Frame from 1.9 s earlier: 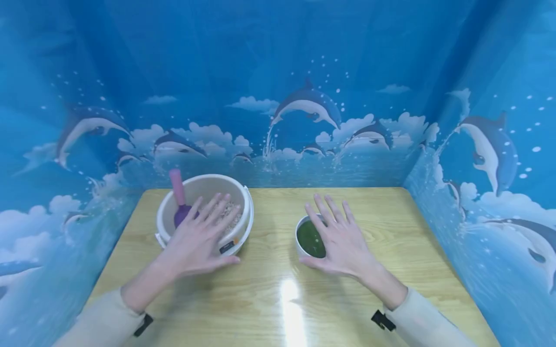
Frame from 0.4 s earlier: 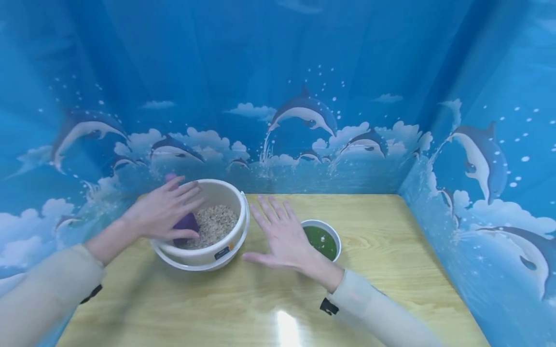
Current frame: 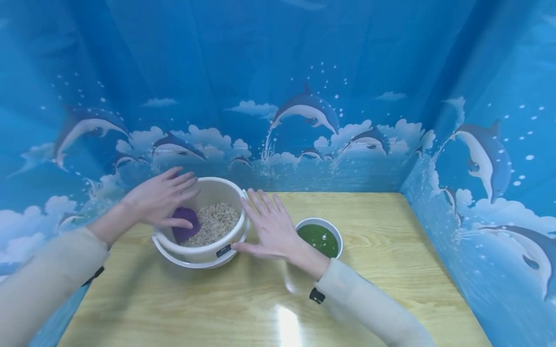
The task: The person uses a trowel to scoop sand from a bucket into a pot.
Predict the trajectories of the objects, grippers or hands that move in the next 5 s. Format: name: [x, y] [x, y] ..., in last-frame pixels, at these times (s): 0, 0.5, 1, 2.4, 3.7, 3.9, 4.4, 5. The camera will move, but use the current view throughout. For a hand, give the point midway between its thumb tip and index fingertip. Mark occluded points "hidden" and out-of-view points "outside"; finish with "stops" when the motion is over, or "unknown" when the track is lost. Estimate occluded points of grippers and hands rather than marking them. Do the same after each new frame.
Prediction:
purple trowel with pink handle: [182, 216] [182, 216] [183, 217] [183, 218] [196, 208] [197, 206] [199, 204] [200, 203]
left hand: [195, 207] [188, 206] [187, 209] [184, 203] [189, 194] [189, 192] [191, 191] [193, 189]

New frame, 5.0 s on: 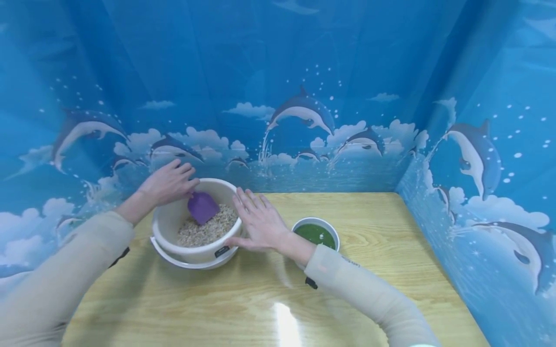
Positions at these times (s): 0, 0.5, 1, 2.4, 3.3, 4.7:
purple trowel with pink handle: [199, 201] [201, 201] [203, 204] [205, 208] [206, 216] [203, 228]
left hand: [191, 190] [192, 190] [193, 194] [200, 196] [204, 206] [201, 216]

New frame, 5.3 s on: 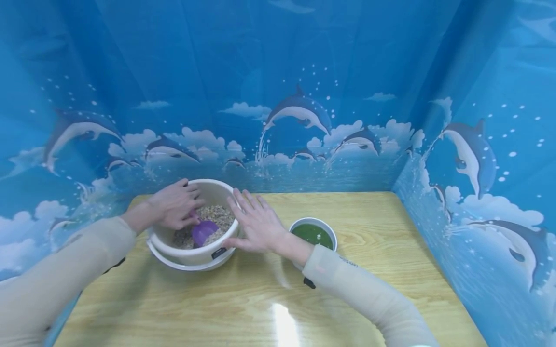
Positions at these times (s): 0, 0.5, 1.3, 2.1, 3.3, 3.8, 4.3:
purple trowel with pink handle: [202, 228] [204, 226] [202, 222] [198, 218] [196, 214] stops
left hand: [198, 215] [195, 214] [192, 210] [184, 207] stops

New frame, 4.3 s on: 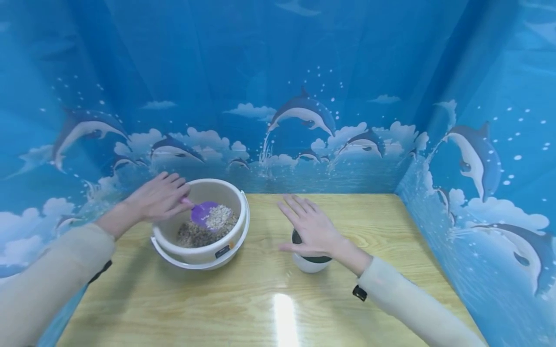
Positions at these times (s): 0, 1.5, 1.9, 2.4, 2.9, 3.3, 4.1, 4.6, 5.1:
purple trowel with pink handle: [202, 212] [224, 208] [230, 208] [242, 207] [253, 206] [261, 208] [265, 213] [274, 216] [286, 218]
left hand: [186, 203] [209, 200] [216, 198] [226, 198] [239, 196] [247, 198] [250, 201] [262, 205] [275, 206]
right hand: [277, 225] [313, 236] [316, 238] stops

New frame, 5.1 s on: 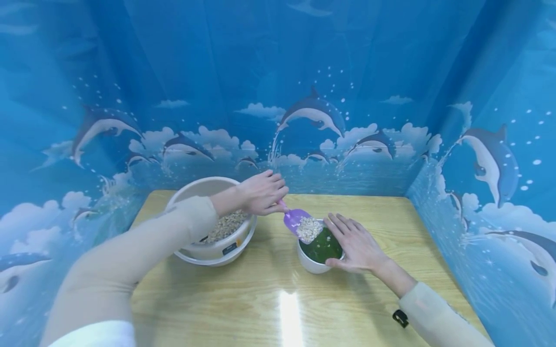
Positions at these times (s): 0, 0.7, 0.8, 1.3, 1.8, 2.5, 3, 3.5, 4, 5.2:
purple trowel with pink handle: [294, 218] [300, 221] [301, 221] [302, 224] [302, 226] [301, 225] [300, 222] [299, 221] [297, 217] [295, 216]
left hand: [283, 205] [293, 207] [293, 207] [295, 210] [295, 213] [294, 213] [293, 209] [292, 208] [289, 205] [287, 202]

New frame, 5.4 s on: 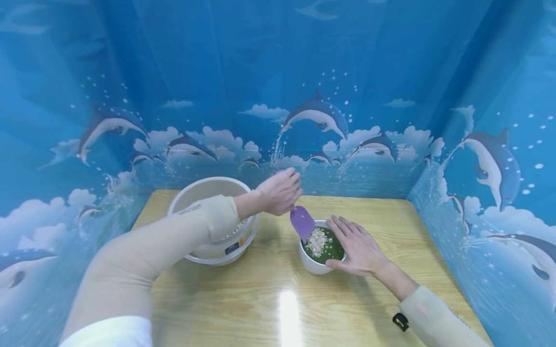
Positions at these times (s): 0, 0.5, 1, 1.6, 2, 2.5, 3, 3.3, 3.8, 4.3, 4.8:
purple trowel with pink handle: [299, 216] [303, 217] [301, 218] [296, 215] [292, 215] [285, 212] [275, 206] [268, 204] [256, 201] [242, 201] [230, 202]
left hand: [292, 201] [297, 203] [294, 203] [286, 201] [280, 200] [273, 197] [259, 192] [251, 190] [237, 189] [222, 190] [210, 191]

